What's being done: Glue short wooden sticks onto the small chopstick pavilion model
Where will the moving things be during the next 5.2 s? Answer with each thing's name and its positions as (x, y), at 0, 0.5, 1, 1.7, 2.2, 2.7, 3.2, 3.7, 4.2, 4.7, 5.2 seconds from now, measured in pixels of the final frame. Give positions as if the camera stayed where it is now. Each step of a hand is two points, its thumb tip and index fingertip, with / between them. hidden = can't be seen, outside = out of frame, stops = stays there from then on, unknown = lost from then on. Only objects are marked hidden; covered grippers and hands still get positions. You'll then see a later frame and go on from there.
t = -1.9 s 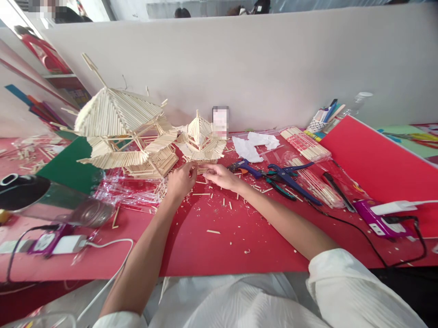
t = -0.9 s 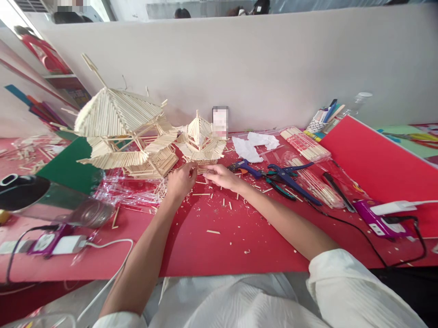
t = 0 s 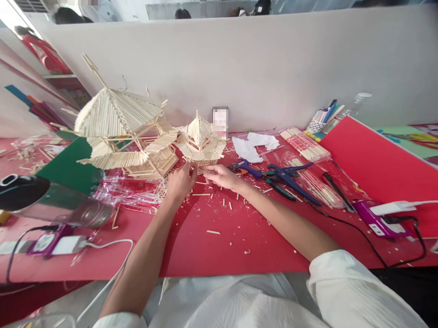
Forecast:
right hand: (202, 175)/(196, 169) (201, 175)/(194, 171) (202, 173)/(196, 169) (204, 172)/(196, 169) (203, 173)/(195, 173) (206, 176)/(209, 175) (211, 163)/(217, 175) (211, 171)/(212, 176) (211, 173)/(214, 178) (211, 172)/(212, 178) (209, 170)/(197, 166)

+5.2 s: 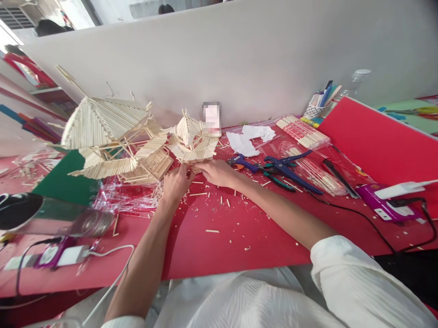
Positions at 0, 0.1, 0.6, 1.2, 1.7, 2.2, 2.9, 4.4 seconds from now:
right hand: (204, 170)/(191, 166) (203, 170)/(191, 168) (204, 167)/(193, 162) (206, 168)/(193, 161) (207, 167)/(194, 161) (205, 167)/(194, 165) (203, 169)/(196, 169) (206, 169)/(201, 172)

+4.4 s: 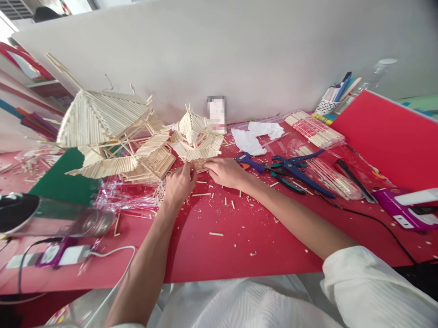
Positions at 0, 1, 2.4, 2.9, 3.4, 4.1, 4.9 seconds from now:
blue hot glue gun: (251, 163) (251, 163) (251, 163) (249, 161) (250, 161) (242, 175) (229, 176)
left hand: (192, 171)/(192, 169) (195, 175)/(193, 180) (194, 172)/(192, 176) (194, 173)/(190, 177) (195, 172)/(194, 170) stops
right hand: (210, 169)/(205, 171) (208, 191)/(209, 194) (211, 172)/(225, 178) (240, 155)/(251, 161) (250, 161)/(258, 163) (233, 179)/(234, 180) (214, 174)/(224, 180)

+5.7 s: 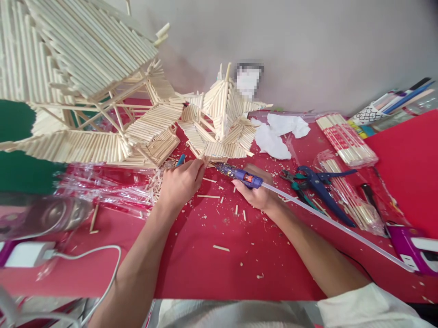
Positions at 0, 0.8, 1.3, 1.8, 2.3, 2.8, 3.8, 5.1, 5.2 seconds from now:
right hand: (233, 180)/(242, 185) (232, 179)/(241, 184) (233, 179)/(241, 184) (231, 178)/(240, 182) (229, 176)/(234, 179) (230, 176)/(236, 180) (233, 174)/(237, 180) (234, 172)/(239, 175) (234, 173)/(239, 175)

